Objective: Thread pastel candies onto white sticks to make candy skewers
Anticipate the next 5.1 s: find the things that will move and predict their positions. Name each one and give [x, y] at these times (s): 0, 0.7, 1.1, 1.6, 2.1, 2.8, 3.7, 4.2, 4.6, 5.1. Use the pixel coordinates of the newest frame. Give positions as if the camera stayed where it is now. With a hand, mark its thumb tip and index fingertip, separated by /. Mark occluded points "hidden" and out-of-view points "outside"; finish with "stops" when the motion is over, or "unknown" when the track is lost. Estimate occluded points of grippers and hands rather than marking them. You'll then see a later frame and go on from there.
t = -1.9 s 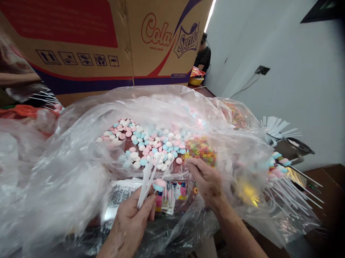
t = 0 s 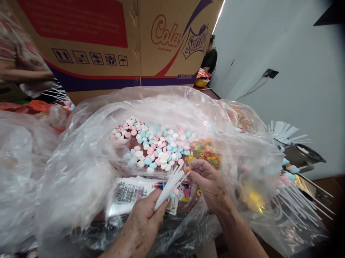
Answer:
bundle of white sticks: [168, 189] [166, 187] [158, 182] [145, 185] [146, 185] [154, 186] [161, 187] [160, 186] [155, 189] [138, 195]
white skewer stick: [179, 184] [177, 183] [172, 177] [163, 177] [163, 178] [169, 178] [173, 181] [172, 181] [166, 191] [161, 190]
pink and blue candy pair: [175, 193] [173, 191] [167, 186] [159, 185] [159, 186] [163, 188] [168, 188] [167, 190] [162, 195] [156, 199]
yellow-orange gummy ring: [188, 171] [183, 173] [172, 177] [164, 175] [164, 177] [169, 179] [173, 181] [172, 181] [166, 191] [160, 191]
pink and blue candy pair: hidden hidden hidden hidden hidden [186, 161] [183, 165] [180, 174] [171, 186] [164, 182]
left hand: [167, 199]/[169, 210] [167, 198]/[170, 206] [160, 195]/[161, 207] [156, 197]/[154, 209] [154, 197]/[152, 212] [156, 197]/[156, 212] [161, 196]/[162, 207] [160, 197]/[162, 206] [160, 201]/[159, 212] [155, 209]/[149, 226]
right hand: [188, 171]/[191, 168] [186, 177]/[184, 175] [181, 183]/[175, 178] [180, 160]/[176, 158] [187, 160]/[182, 158] [185, 163]/[181, 161] [181, 166]/[178, 160] [180, 177]/[171, 170] [171, 192]/[159, 180] [202, 176]/[200, 180]

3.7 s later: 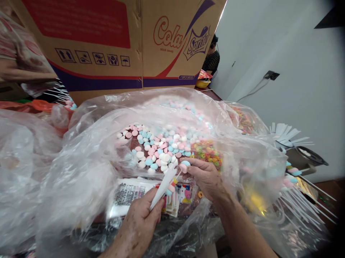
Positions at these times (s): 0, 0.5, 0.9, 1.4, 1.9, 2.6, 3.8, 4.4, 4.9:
bundle of white sticks: [162, 188] [161, 187] [157, 190] [139, 197] [137, 203] [142, 199] [167, 196] [162, 202] [161, 196]
white skewer stick: [174, 182] [174, 183] [167, 192] [162, 192] [161, 198] [162, 195] [177, 197] [174, 203] [174, 195]
pink and blue candy pair: [170, 190] [168, 191] [163, 197] [158, 200] [157, 206] [157, 204] [172, 204] [168, 210] [169, 203]
yellow-orange gummy ring: [174, 183] [173, 183] [167, 192] [161, 192] [160, 198] [161, 196] [176, 198] [173, 204] [174, 196]
pink and blue candy pair: [185, 166] [181, 175] [172, 188] [165, 184] [164, 188] [165, 188] [182, 191] [178, 198] [178, 192]
red gummy ring: hidden hidden hidden hidden hidden hidden [191, 176] [186, 185] [182, 185]
left hand: [163, 197]/[164, 208] [161, 199]/[164, 208] [161, 203]/[160, 213] [157, 211]/[150, 228] [159, 218]/[147, 242] [156, 213]/[148, 240] [166, 210]/[166, 225] [160, 213]/[162, 230] [165, 209]/[162, 228]
right hand: [183, 167]/[179, 161] [182, 178]/[173, 172] [173, 194]/[161, 182] [203, 178]/[201, 181] [203, 176]/[199, 179] [190, 171]/[188, 174] [194, 180]/[193, 174] [187, 193]/[186, 188] [187, 185]/[181, 179]

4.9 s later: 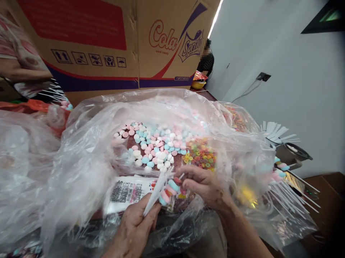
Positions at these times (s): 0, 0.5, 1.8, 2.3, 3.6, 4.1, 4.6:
bundle of white sticks: [157, 191] [135, 185] [155, 177] [159, 181] hidden [149, 174] [146, 171]
white skewer stick: [170, 191] [153, 181] [166, 177] [169, 180] [283, 168] hidden hidden
pink and blue candy pair: [164, 198] [150, 189] [161, 185] [163, 187] hidden hidden hidden
yellow-orange gummy ring: [169, 191] [153, 182] [165, 179] [168, 182] hidden hidden hidden
pink and blue candy pair: [173, 187] [157, 175] [169, 173] [172, 176] hidden hidden hidden
red gummy ring: [177, 181] [159, 168] [173, 167] [176, 170] hidden hidden hidden
white candy pair: hidden [177, 162] [182, 160] [181, 163] [284, 153] [276, 160] [276, 160]
left hand: [161, 203]/[158, 221] [149, 196]/[143, 217] [157, 193]/[155, 208] [160, 192]/[162, 199] unknown
right hand: [182, 180]/[176, 175] [181, 163]/[176, 162] [180, 162]/[182, 160] [183, 164]/[181, 158] [285, 163]/[284, 145] unknown

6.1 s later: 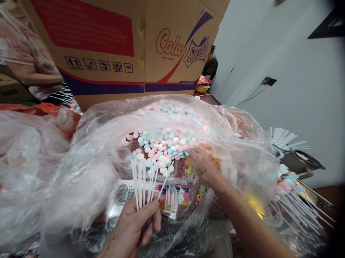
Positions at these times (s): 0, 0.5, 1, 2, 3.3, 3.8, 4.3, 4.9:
bundle of white sticks: [142, 184] [142, 185] [140, 184] [142, 182] [147, 185] [158, 188] [158, 189] [158, 183]
blue candy pair: hidden hidden hidden hidden [179, 161] [187, 164] [183, 165] [179, 165]
left hand: [161, 198]/[158, 222] [160, 196]/[159, 228] [159, 196]/[160, 208] [159, 196]/[158, 214] [160, 198]/[159, 217] [161, 199]/[162, 211] [161, 199]/[164, 209] [164, 195]/[167, 197]
right hand: [191, 157]/[184, 155] [179, 163]/[173, 160] [183, 163]/[178, 165] [182, 166]/[177, 166] [182, 165]/[177, 163] [188, 164]/[186, 160] [184, 165]/[180, 159] [180, 169]/[177, 160]

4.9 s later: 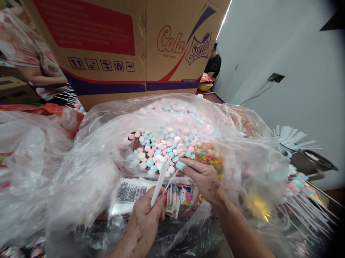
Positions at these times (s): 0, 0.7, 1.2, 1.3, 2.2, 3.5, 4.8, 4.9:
bundle of white sticks: [160, 183] [148, 177] [142, 180] [141, 180] [142, 181] [153, 186] [156, 190] [166, 191]
blue candy pair: [181, 164] [161, 176] [156, 180] [156, 180] [157, 182] [163, 187] [165, 190] [172, 193]
left hand: [165, 194]/[168, 197] [160, 187]/[157, 202] [156, 191]/[151, 212] [156, 191]/[151, 214] [156, 193]/[152, 214] [158, 196]/[156, 212] [160, 201]/[160, 214] [164, 202]/[164, 216]
right hand: [182, 168]/[178, 160] [186, 162]/[180, 159] [174, 162]/[173, 167] [177, 163]/[177, 168] [172, 170]/[169, 174] [188, 167]/[187, 172] [193, 174]/[192, 177] [192, 174]/[191, 172]

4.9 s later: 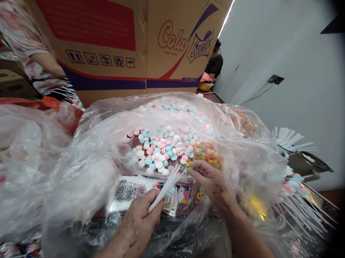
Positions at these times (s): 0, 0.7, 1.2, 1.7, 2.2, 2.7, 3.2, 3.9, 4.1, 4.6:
bundle of white sticks: [164, 188] [167, 188] [164, 183] [155, 186] [154, 186] [155, 187] [161, 185] [161, 187] [157, 186] [154, 187]
blue candy pair: [170, 191] [173, 191] [169, 186] [164, 185] [164, 185] [165, 186] [167, 187] [168, 189] [165, 186] [163, 189]
green gummy ring: [189, 169] [185, 169] [173, 180] [168, 178] [168, 178] [169, 178] [169, 179] [169, 179] [170, 179] [165, 183]
white and pink candy pair: hidden hidden hidden hidden [183, 162] [183, 162] [184, 162] [178, 166] [177, 169] [167, 177]
left hand: [162, 199]/[162, 213] [166, 197]/[165, 212] [166, 194]/[167, 204] [158, 195]/[158, 210] [157, 195]/[156, 213] [158, 196]/[158, 211] [160, 195]/[163, 203] [161, 196]/[161, 207] [158, 196]/[160, 207] [158, 196]/[155, 212]
right hand: [190, 172]/[190, 170] [189, 175]/[185, 172] [178, 184]/[172, 177] [184, 155]/[182, 158] [186, 161]/[181, 161] [185, 164]/[179, 166] [185, 161]/[184, 158] [180, 169]/[178, 161] [180, 173]/[177, 164] [173, 182]/[166, 172]

